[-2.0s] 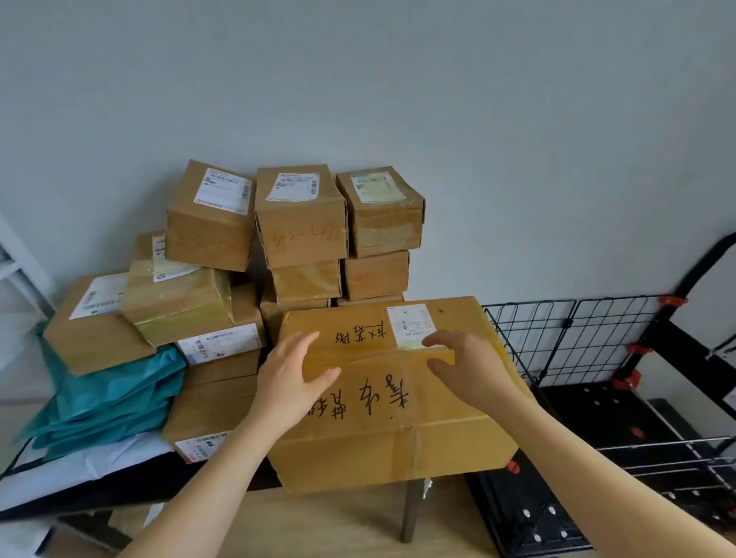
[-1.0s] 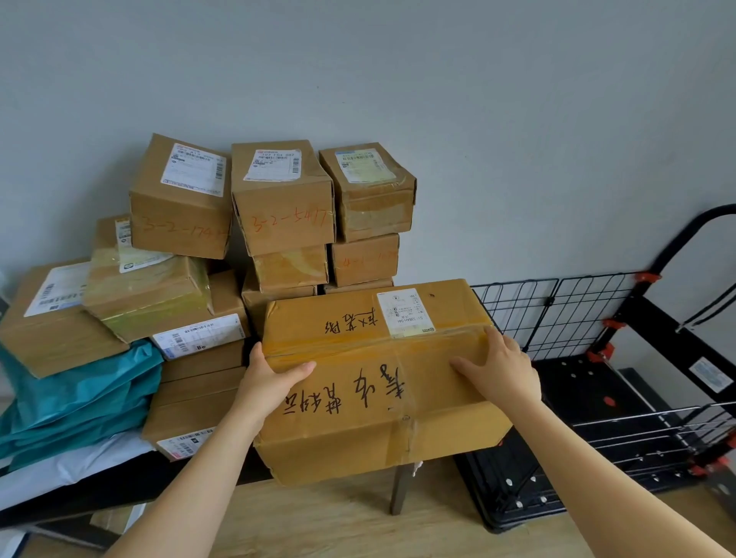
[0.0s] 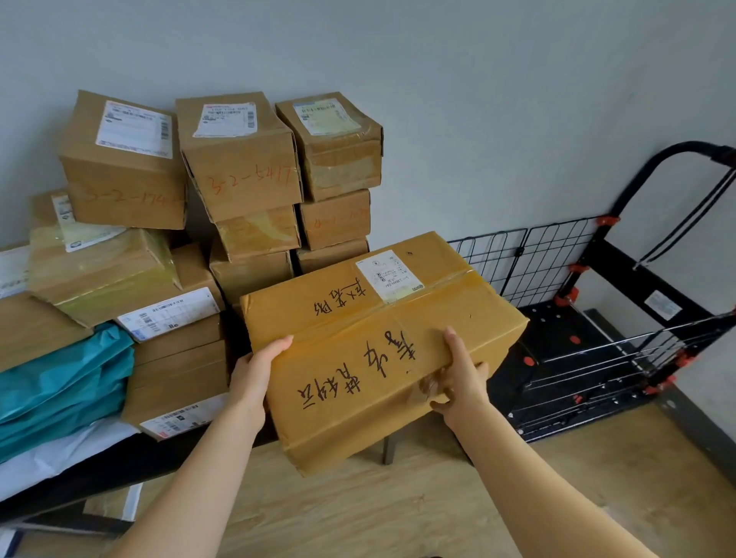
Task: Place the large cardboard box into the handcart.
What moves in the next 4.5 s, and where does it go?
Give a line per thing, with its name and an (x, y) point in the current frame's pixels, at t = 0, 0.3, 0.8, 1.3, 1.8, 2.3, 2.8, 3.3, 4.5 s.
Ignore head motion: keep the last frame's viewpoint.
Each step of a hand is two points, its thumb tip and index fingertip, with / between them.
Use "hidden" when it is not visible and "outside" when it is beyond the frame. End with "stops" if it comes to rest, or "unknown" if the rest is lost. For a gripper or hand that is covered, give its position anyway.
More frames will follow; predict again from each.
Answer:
large cardboard box with black handwriting: (377, 339) (382, 342) (389, 353) (423, 356) (545, 278) (634, 207) (618, 225) (611, 241) (528, 311)
left hand: (291, 337)/(274, 349) (274, 325)/(225, 329) (338, 315)/(307, 294) (392, 328)/(363, 312) (510, 259)/(451, 241) (596, 206)/(542, 200) (583, 208)/(544, 208) (582, 231)/(551, 231) (508, 305)/(486, 301)
right hand: (442, 332)/(469, 354) (433, 339)/(457, 360) (450, 336)/(475, 353) (489, 341)/(516, 346) (612, 248)/(630, 247) (691, 176)/(698, 167) (654, 199)/(665, 188) (642, 227)/(651, 211) (542, 293)/(542, 290)

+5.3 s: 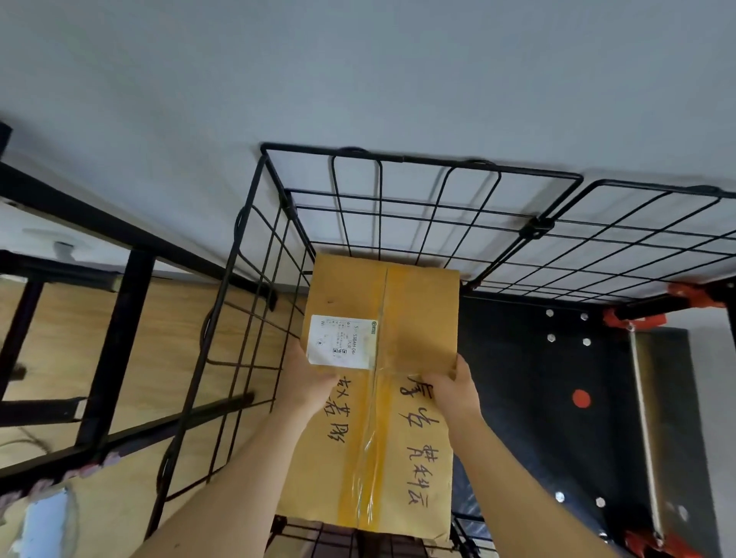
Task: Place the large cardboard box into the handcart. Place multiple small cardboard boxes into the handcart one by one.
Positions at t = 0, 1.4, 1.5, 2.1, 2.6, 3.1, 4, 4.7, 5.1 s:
right hand: (428, 373)/(447, 353) outside/(319, 513) unknown

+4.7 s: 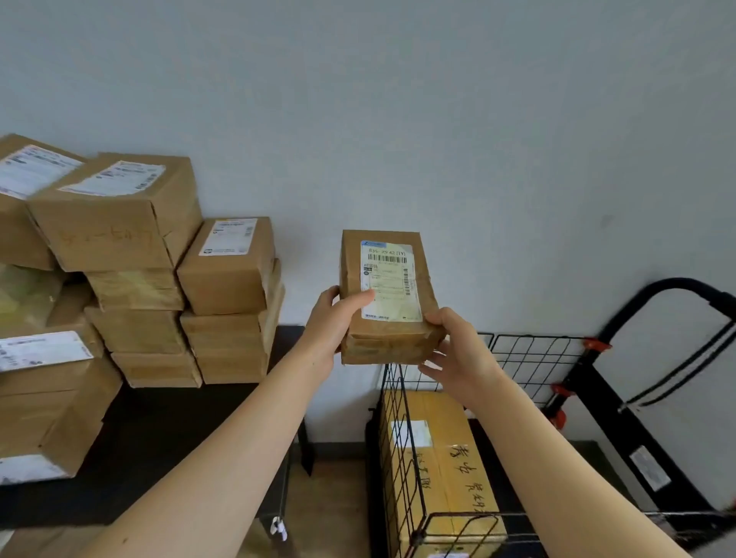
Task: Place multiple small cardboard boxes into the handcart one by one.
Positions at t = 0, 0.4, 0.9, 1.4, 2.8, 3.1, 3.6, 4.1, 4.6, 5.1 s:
small cardboard box with yellowish label: (388, 295) (486, 324) (535, 353) (506, 408) (477, 439) (479, 446) stops
left hand: (371, 290)/(354, 286) (487, 328)/(465, 313) (542, 347)/(524, 335) (505, 401)/(488, 391) (479, 440)/(470, 418) (494, 424)/(488, 413) (501, 376)/(496, 363) (445, 338)/(439, 317) (282, 331)/(276, 293) (104, 220)/(62, 185)
right hand: (424, 319)/(418, 324) (514, 337)/(509, 335) (561, 359)/(556, 351) (525, 409)/(524, 406) (494, 445)/(497, 442) (525, 437)/(517, 435) (533, 382)/(520, 378) (471, 347)/(456, 340) (331, 326)/(313, 313) (202, 232)/(200, 228)

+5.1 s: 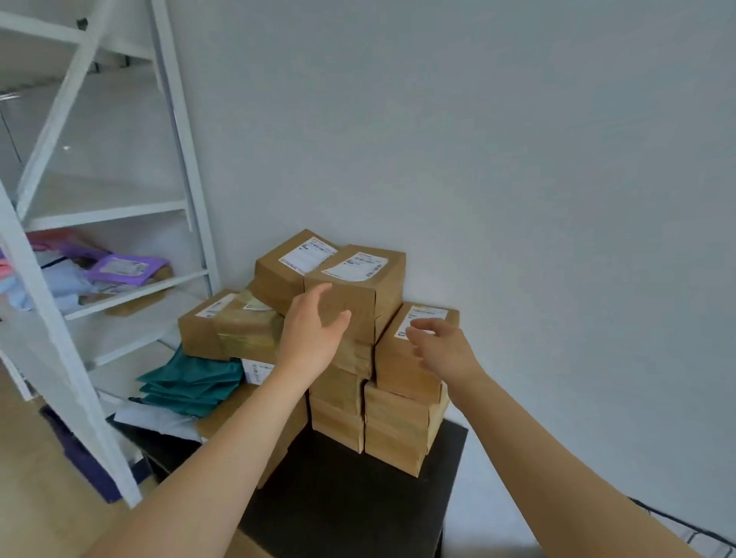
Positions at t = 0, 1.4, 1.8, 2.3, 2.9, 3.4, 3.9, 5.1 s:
small cardboard box with white label and red writing: (357, 288) (368, 278) (373, 272) (423, 307) (694, 468) outside outside outside
left hand: (349, 307)/(332, 277) (340, 258)/(339, 246) (342, 260)/(335, 242) (392, 309)/(391, 285) (646, 472)/(615, 413) outside outside outside
right hand: (410, 327)/(407, 321) (386, 272)/(401, 275) (390, 278)/(415, 269) (445, 354)/(453, 324) outside outside outside outside

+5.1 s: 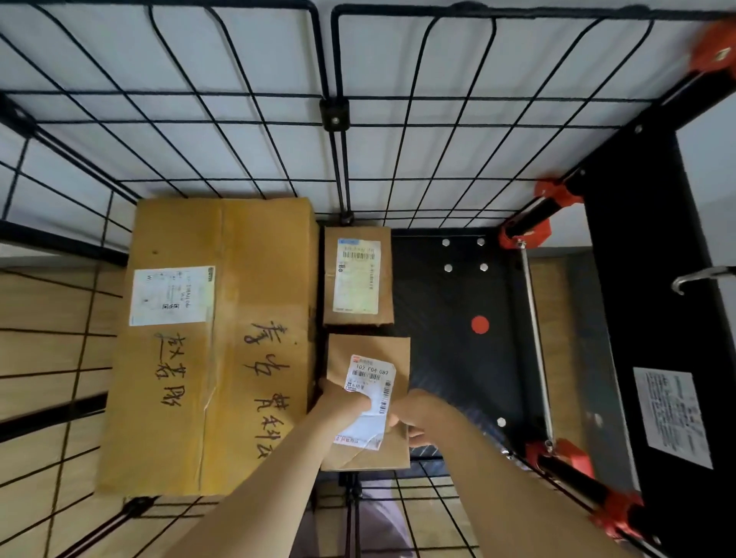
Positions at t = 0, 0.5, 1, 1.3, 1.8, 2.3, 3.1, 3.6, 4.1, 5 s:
left hand: (363, 402)/(351, 388) (358, 393)/(330, 382) (339, 360)/(342, 338) (232, 354)/(257, 279) unknown
right hand: (392, 425)/(387, 412) (398, 406)/(400, 398) (419, 365)/(408, 349) (373, 354)/(350, 298) unknown

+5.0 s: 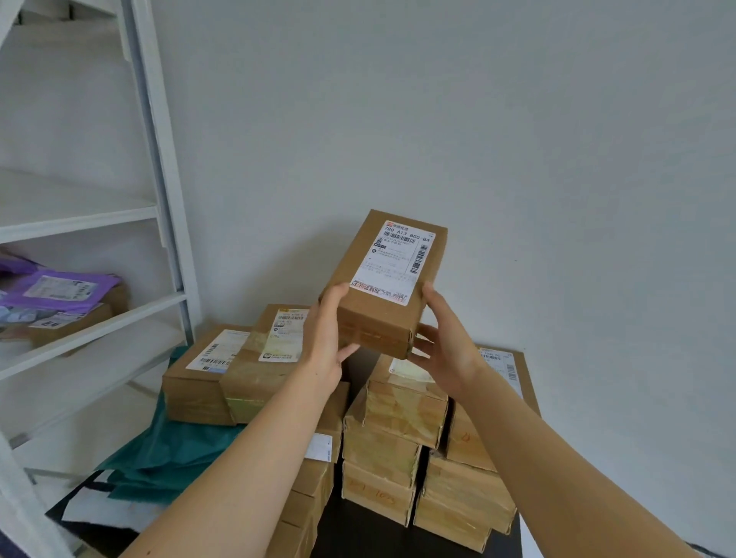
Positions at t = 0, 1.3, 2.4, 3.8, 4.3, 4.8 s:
small cardboard box with large white label: (388, 280) outside outside outside outside outside
left hand: (348, 287)/(344, 291) outside outside outside outside outside
right hand: (421, 285)/(410, 294) outside outside outside outside outside

